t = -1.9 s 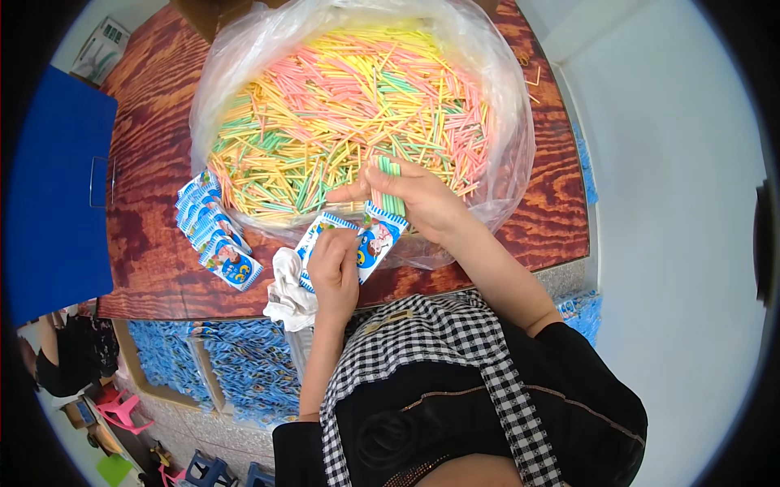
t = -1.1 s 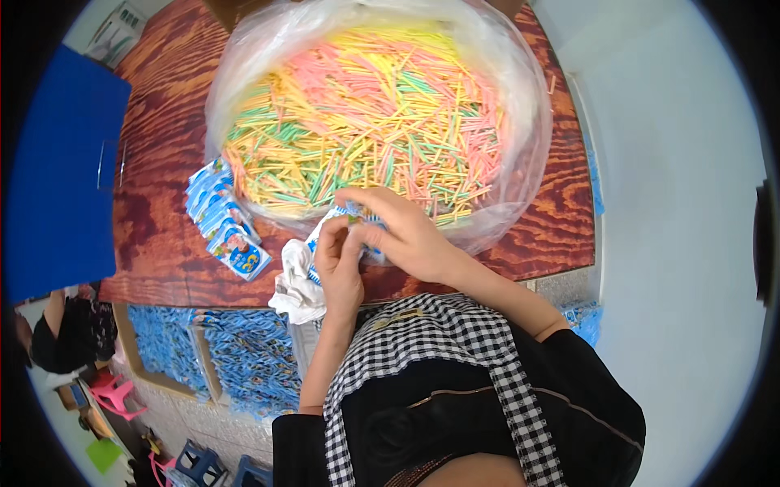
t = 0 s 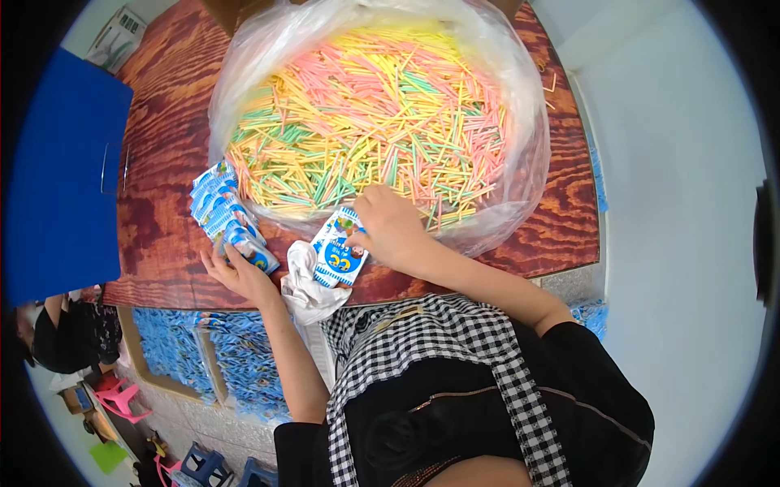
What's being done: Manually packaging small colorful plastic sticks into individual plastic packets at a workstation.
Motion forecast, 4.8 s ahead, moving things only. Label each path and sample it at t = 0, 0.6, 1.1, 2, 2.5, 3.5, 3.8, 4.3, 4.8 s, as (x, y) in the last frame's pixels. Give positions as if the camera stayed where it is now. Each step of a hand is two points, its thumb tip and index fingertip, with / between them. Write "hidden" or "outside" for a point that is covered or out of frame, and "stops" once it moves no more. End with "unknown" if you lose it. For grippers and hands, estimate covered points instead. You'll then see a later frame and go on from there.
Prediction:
blue and white printed packet: (340, 245) (343, 243) (321, 236) (367, 243) (353, 230) (359, 150) (381, 159) (381, 179) (357, 196)
bunch of mixed-color sticks: hidden hidden hidden hidden hidden (396, 168) (398, 194) (399, 214) (408, 180)
left hand: (224, 247)/(219, 243) (332, 235)/(325, 237) (298, 233)/(299, 232) (352, 235)/(352, 236) (337, 231)/(337, 233) (345, 144)/(357, 141) (365, 150)/(378, 152) (369, 179)/(380, 184) (354, 199)/(374, 194)
right hand: (353, 230)/(361, 211) (360, 227)/(363, 218) (355, 223)/(356, 194) (379, 217)/(383, 213) (415, 148)/(421, 123) (387, 162)/(378, 176) (401, 189)/(384, 198) (381, 196)/(380, 208) (390, 178)/(385, 168)

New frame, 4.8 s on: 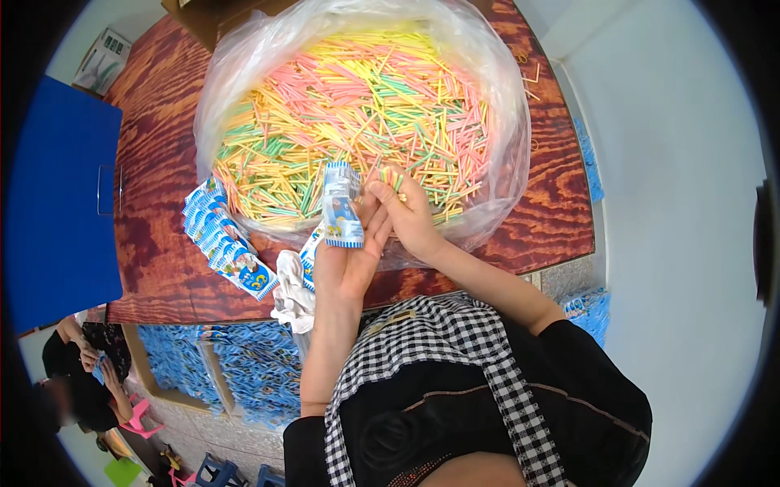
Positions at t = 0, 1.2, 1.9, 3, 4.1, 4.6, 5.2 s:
blue and white printed packet: (341, 205) (370, 258) (311, 247) (304, 244) (363, 245) stops
bunch of mixed-color sticks: (391, 185) (391, 223) (392, 226) (392, 229) (388, 181) hidden hidden
left hand: (338, 207)/(357, 201) (358, 257)/(366, 251) (298, 247)/(303, 252) (293, 248)/(299, 247) (351, 240)/(353, 237) (345, 239)/(348, 229) (336, 243)/(340, 232)
right hand: (373, 184)/(368, 174) (376, 233)/(369, 230) (374, 237)/(371, 242) (374, 240)/(370, 243) (382, 173)/(349, 178) (362, 219)/(337, 203) (410, 176)/(407, 170)

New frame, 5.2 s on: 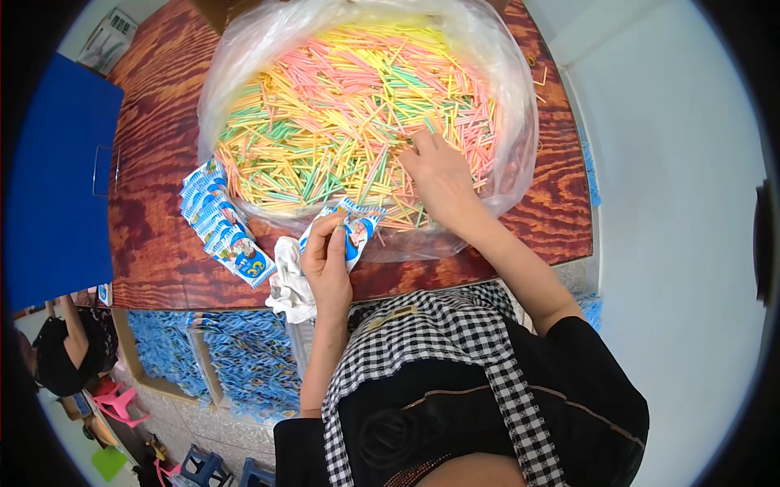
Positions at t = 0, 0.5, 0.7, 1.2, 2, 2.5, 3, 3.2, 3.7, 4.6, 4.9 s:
blue and white printed packet: (358, 235) (359, 239) (365, 237) (362, 249) (244, 242) (249, 261) stops
blue and white printed packet: (319, 225) (319, 225) (319, 225) (319, 225) (331, 239) (334, 237) (343, 237) (319, 236) (346, 246) (323, 238) (310, 203)
single green stick: hidden (397, 139) (386, 181) hidden hidden hidden hidden hidden hidden hidden hidden
bunch of pink sticks: hidden hidden hidden hidden hidden hidden hidden hidden hidden (345, 76) (370, 150)
left hand: (338, 232)/(342, 221) (339, 236)/(339, 224) (347, 232)/(346, 221) (342, 245)/(340, 229) (217, 240)/(210, 243) (327, 241)/(321, 239) (325, 233)/(325, 228) (301, 239)/(302, 233) (319, 249)/(319, 250) (309, 244)/(312, 247) (304, 209)/(322, 199)
right hand: (415, 168)/(413, 162) (408, 155)/(413, 145) (391, 177)/(400, 156) (361, 248)/(357, 234) (345, 233)/(348, 206) (354, 224)/(360, 216) (354, 217)/(369, 210) (352, 229)/(360, 218) (365, 135)/(368, 127) (344, 87)/(351, 87) (350, 136)/(346, 150)

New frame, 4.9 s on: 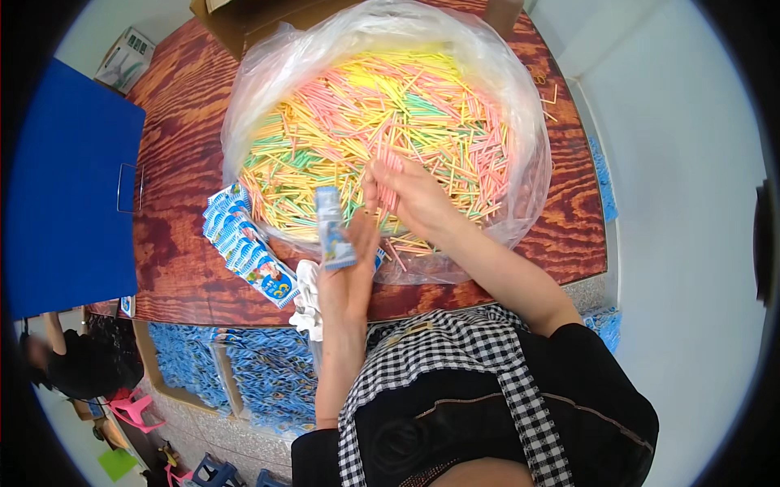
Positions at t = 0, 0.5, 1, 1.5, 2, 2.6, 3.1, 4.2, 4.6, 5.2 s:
blue and white printed packet: (333, 228) (346, 230) (394, 231) (372, 212) (408, 247) (362, 256) (397, 269) (313, 250) (313, 241) (312, 242)
bunch of pink sticks: (389, 178) (401, 184) (420, 220) (420, 198) (415, 204) (409, 211) (409, 215) (411, 235) stops
left hand: (327, 233)/(344, 224) (344, 238)/(357, 224) (379, 235)/(389, 223) (370, 221)/(388, 199) (385, 246)/(383, 243) (355, 254)/(378, 250) (376, 273)/(381, 274) (311, 269)/(314, 254) (310, 258)/(313, 250) (311, 258)/(317, 249)
right hand: (370, 165)/(366, 178) (383, 198)/(378, 193) (407, 206)/(396, 205) (396, 196)/(396, 160) (410, 216)/(395, 207) (393, 219)/(389, 227) (388, 228)/(390, 227) (392, 244)/(384, 249) stops

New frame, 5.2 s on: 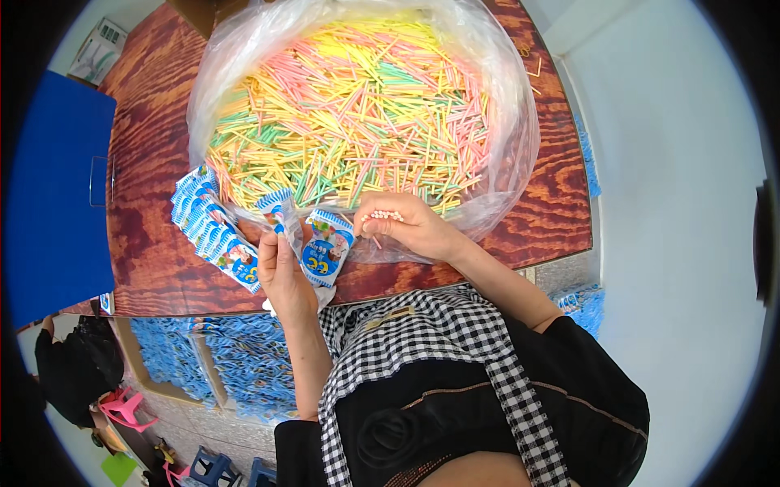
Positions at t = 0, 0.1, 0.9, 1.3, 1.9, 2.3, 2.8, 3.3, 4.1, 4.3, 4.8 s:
blue and white printed packet: (282, 223) (281, 222) (313, 246) (345, 257) (353, 235) (355, 236) (361, 223) (325, 258) (242, 292) (247, 269) (244, 263)
bunch of pink sticks: (384, 217) (384, 216) (385, 217) (387, 212) (371, 174) (371, 187) hidden hidden hidden hidden hidden
left hand: (280, 240)/(286, 230) (280, 240)/(286, 230) (293, 251)/(296, 242) (322, 257)/(323, 250) (334, 234)/(338, 233) (333, 234)/(336, 229) (336, 233)/(336, 222) (337, 258)/(327, 237) (239, 285)/(239, 281) (229, 263)/(228, 260) (228, 259)/(203, 257)
right hand: (363, 226)/(358, 233) (364, 226)/(358, 233) (364, 226)/(359, 233) (365, 223)/(362, 229) (368, 154)/(347, 170) (360, 181)/(338, 190) (396, 144)/(357, 135) (334, 247)/(327, 238) (347, 213)/(335, 203) (340, 228)/(342, 210) (354, 229)/(358, 219)

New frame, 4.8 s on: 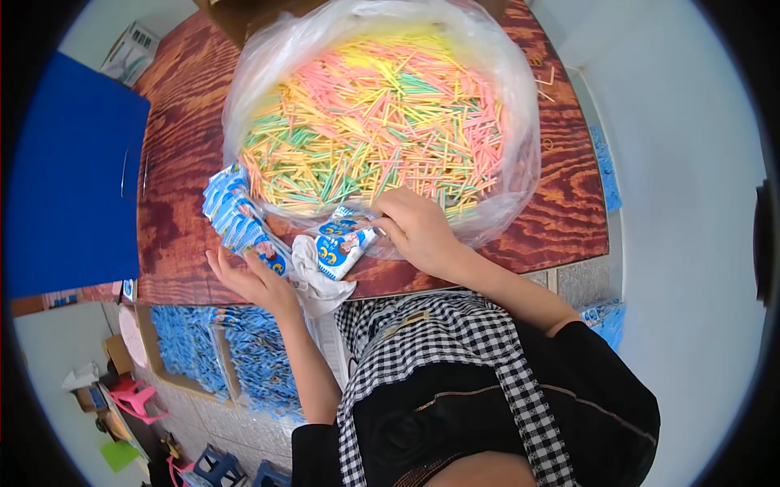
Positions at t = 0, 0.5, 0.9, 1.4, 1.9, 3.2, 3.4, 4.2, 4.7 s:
blue and white printed packet: (345, 245) (386, 234) (381, 224) (369, 216) (365, 216) (441, 206) (436, 214) (374, 235) (340, 232)
left hand: (254, 248)/(230, 245) (375, 246)/(371, 242) (368, 234)/(365, 234) (352, 222)/(353, 224) (349, 221)/(352, 222) (410, 207)/(413, 201) (411, 216)/(411, 211) (356, 237)/(358, 232) (325, 232)/(330, 222)
right hand: (374, 224)/(379, 215) (391, 226)/(396, 217) (389, 211)/(395, 202) (430, 106)/(427, 94) (431, 98)/(428, 87) (390, 211)/(367, 186) (392, 205)/(370, 187) (391, 206)/(390, 217) (389, 212)/(387, 224)

